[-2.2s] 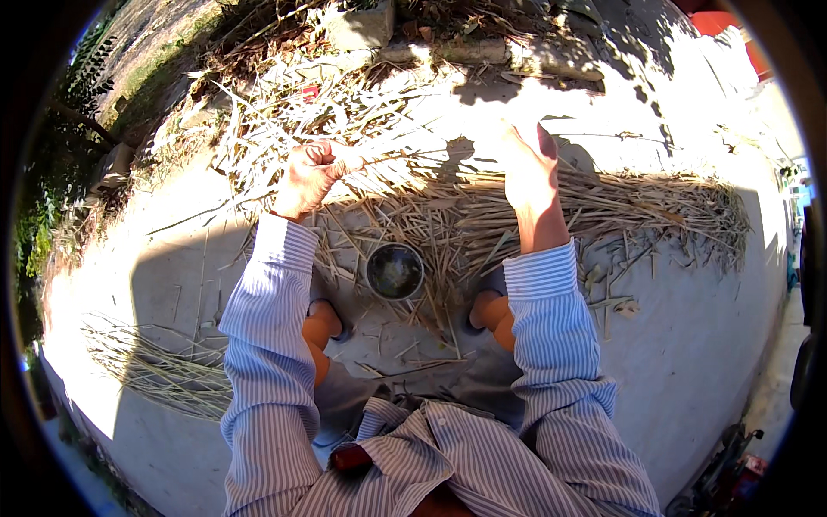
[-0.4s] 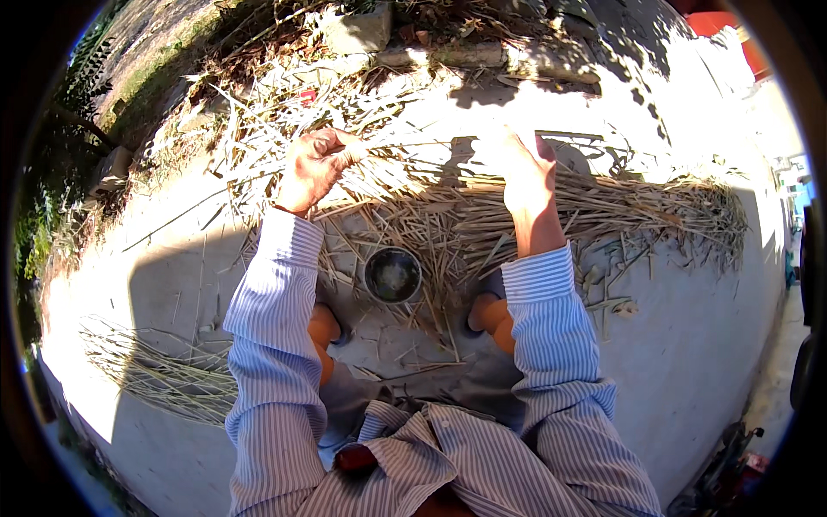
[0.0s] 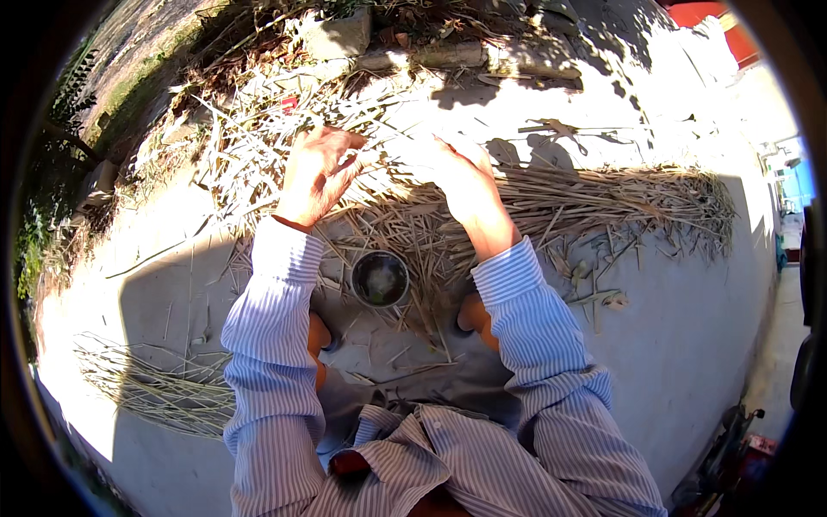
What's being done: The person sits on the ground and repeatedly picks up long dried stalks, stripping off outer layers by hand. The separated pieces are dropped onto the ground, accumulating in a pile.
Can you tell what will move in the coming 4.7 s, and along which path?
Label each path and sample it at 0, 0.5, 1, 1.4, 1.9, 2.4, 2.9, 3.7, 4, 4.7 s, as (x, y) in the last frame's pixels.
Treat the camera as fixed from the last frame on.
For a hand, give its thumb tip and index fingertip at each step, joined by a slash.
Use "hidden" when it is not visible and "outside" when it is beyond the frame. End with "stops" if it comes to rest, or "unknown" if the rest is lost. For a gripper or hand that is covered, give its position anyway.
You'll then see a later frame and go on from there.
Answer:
long dried stalk: (388, 149) (388, 157) (383, 138) (377, 149) (366, 161) (370, 162) (376, 150) (366, 148) (371, 156) (365, 161)
left hand: (362, 156)/(352, 144) (352, 178)/(344, 166) (376, 149)/(367, 141) (348, 166)/(343, 164) (289, 142)/(273, 129) (321, 174)/(312, 169) (363, 164)/(354, 151) (339, 164)/(328, 158) (365, 168)/(356, 156) (256, 128)/(243, 117)
right hand: (440, 140)/(431, 131) (485, 121)/(481, 117) (443, 131)/(437, 127) (468, 122)/(456, 120) (469, 128)/(462, 122) (473, 124)/(456, 120) (462, 125)/(453, 121) (432, 119)/(422, 117) (430, 120)/(424, 117) (457, 123)/(449, 121)

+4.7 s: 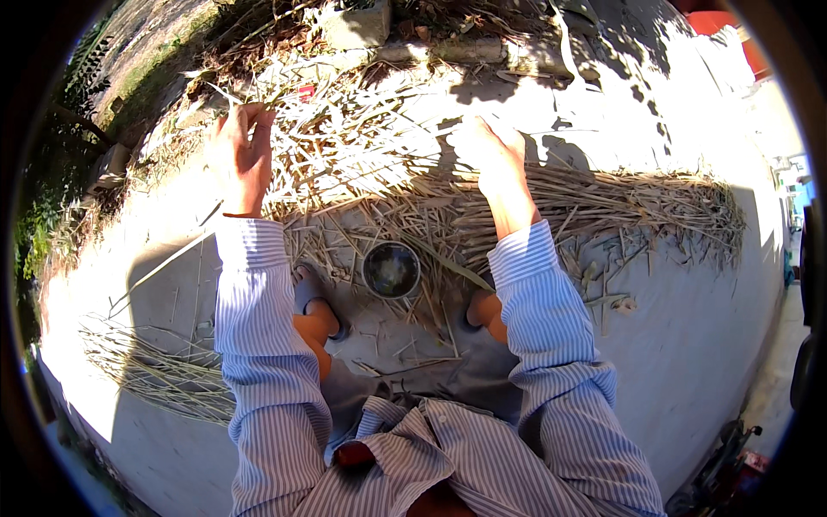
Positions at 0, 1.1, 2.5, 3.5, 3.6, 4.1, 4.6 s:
long dried stalk: (381, 151) (373, 144) (356, 151) (349, 162) (350, 163) (368, 158) (370, 157)
left hand: (272, 114)/(259, 104) (360, 155)/(351, 156) (338, 157)/(330, 145) (337, 170)/(336, 167) (338, 170)/(340, 165) (349, 139)/(336, 124) (349, 160)/(337, 153)
right hand: (474, 117)/(466, 114) (456, 111)/(447, 110) (464, 124)/(455, 116) (484, 117)/(483, 112) (481, 118)/(480, 111) (445, 127)/(438, 121) (490, 115)/(483, 109)

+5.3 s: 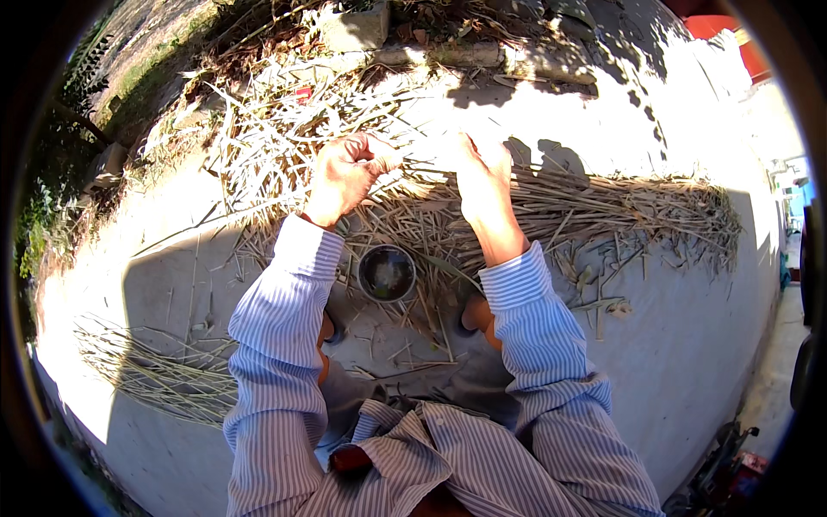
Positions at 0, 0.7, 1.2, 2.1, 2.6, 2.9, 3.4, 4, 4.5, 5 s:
long dried stalk: (381, 165) (332, 167) (326, 172) (324, 175) (255, 213) (217, 226) (212, 226) (221, 247) (202, 254) (188, 275)
left hand: (399, 160)/(391, 158) (304, 148)/(291, 146) (312, 138)/(314, 141) (387, 149)/(373, 148) (338, 166)/(324, 164) (326, 203)/(310, 203) (321, 196)/(310, 199) (319, 200)/(315, 199) (296, 210)/(286, 206) (284, 227)/(279, 224)
right hand: (454, 131)/(449, 126) (463, 136)/(463, 122) (442, 134)/(434, 128) (446, 127)/(437, 130) (405, 225)/(412, 222) (393, 284)/(396, 272) (368, 210)/(364, 203) (390, 164)/(389, 157) (364, 176)/(360, 166) (353, 198)/(346, 180)

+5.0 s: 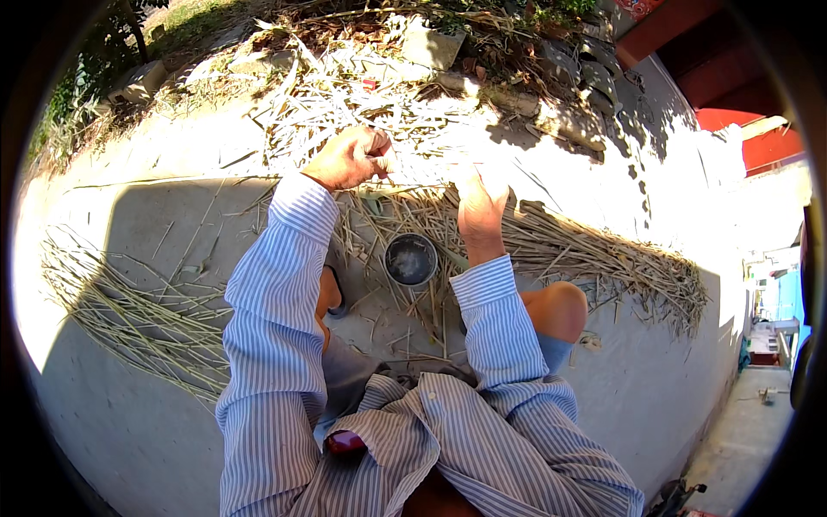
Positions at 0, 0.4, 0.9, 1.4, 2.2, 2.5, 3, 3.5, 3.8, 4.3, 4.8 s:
long dried stalk: (271, 176) (217, 187) (147, 260) (159, 344) hidden hidden hidden hidden hidden hidden hidden
long dried stalk: hidden hidden hidden hidden hidden hidden hidden (563, 229) (564, 233) (522, 188) (548, 188)
left hand: (395, 166)/(387, 164) (360, 171)/(348, 167) (238, 246)/(229, 243) (244, 380)/(236, 374) (269, 217)/(264, 207) (447, 174)/(443, 166) (459, 233)/(466, 222) (451, 240)/(461, 228) (448, 242)/(457, 228) (486, 178)/(502, 149) (472, 165)/(462, 160)
right hand: (467, 163)/(465, 149) (526, 138)/(528, 133) (498, 177)/(500, 168) (495, 181)/(497, 169) (520, 262)/(517, 268) (525, 276)/(521, 278) (541, 241)/(549, 234) (550, 238)/(553, 229) (558, 238)/(558, 232) (566, 216)/(561, 204) (623, 232)/(636, 230)

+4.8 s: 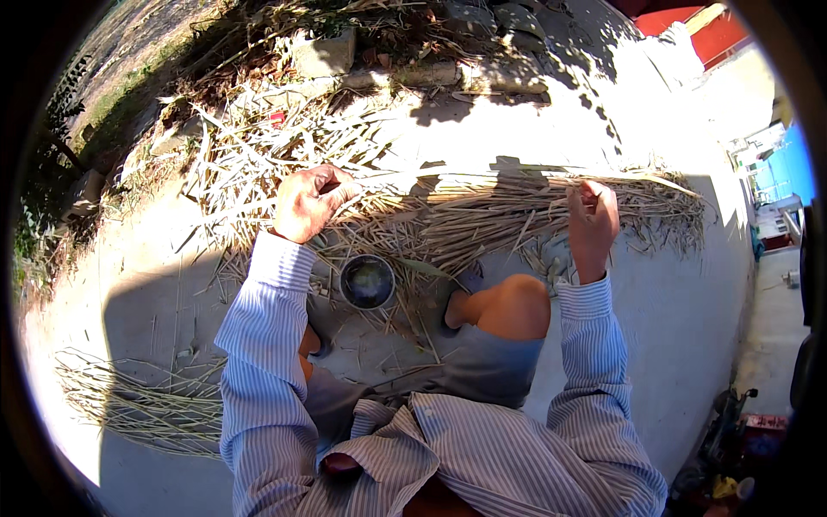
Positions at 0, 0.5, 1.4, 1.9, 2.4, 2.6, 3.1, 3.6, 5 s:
long dried stalk: (459, 174) (450, 163) (422, 142) (424, 143) (420, 141) (417, 137) (405, 142) (450, 140) (428, 137)
left hand: (357, 189)/(348, 186) (337, 187)/(332, 200) (359, 184)/(345, 164) (269, 168)/(255, 182) (338, 160)/(335, 163) (261, 147)/(260, 155) (287, 181)/(283, 179) (337, 180)/(330, 169) (272, 198)/(264, 200)
right hand: (570, 191)/(586, 182) (474, 141)/(475, 159) (464, 131)/(453, 138) (486, 127)/(483, 132) (463, 129)/(447, 136) (477, 123)/(471, 132) (509, 123)/(503, 125) (457, 131)/(448, 122) (498, 107)/(482, 100)

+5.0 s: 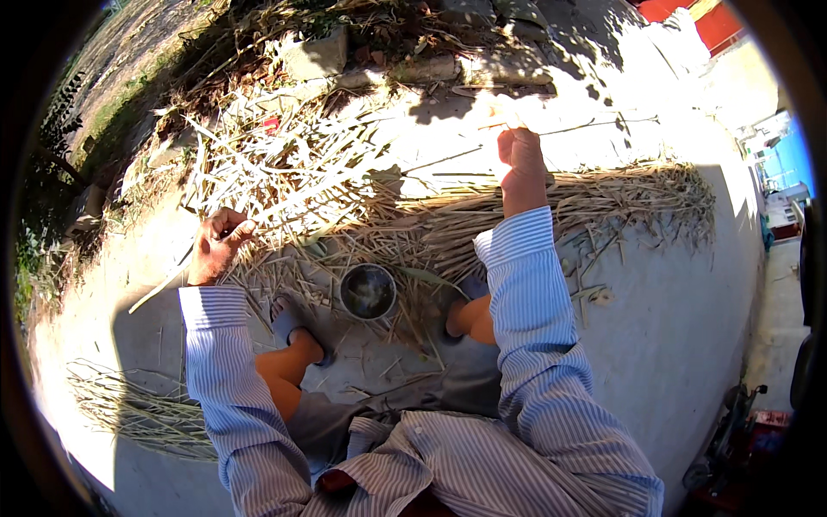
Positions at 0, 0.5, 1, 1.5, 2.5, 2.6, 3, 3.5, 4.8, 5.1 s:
long dried stalk: (420, 146) (390, 147) (378, 143) (373, 153) (380, 148) (376, 140) (377, 155) (362, 160) (388, 162) (376, 176)
left hand: (258, 221)/(252, 222) (345, 176)/(332, 176) (333, 180)/(328, 190) (281, 205)/(273, 214) (329, 182)/(320, 181) (321, 178)/(310, 176) (301, 214)/(288, 207) (337, 195)/(321, 187) (339, 195)/(327, 190) (347, 183)/(337, 180)
right hand: (496, 110)/(479, 101) (422, 134)/(407, 136) (403, 137)/(396, 139) (440, 129)/(429, 119) (434, 133)/(424, 132) (432, 138)/(424, 134) (449, 118)/(440, 124) (398, 141)/(395, 141) (434, 138)/(426, 133) (394, 165)/(387, 164)

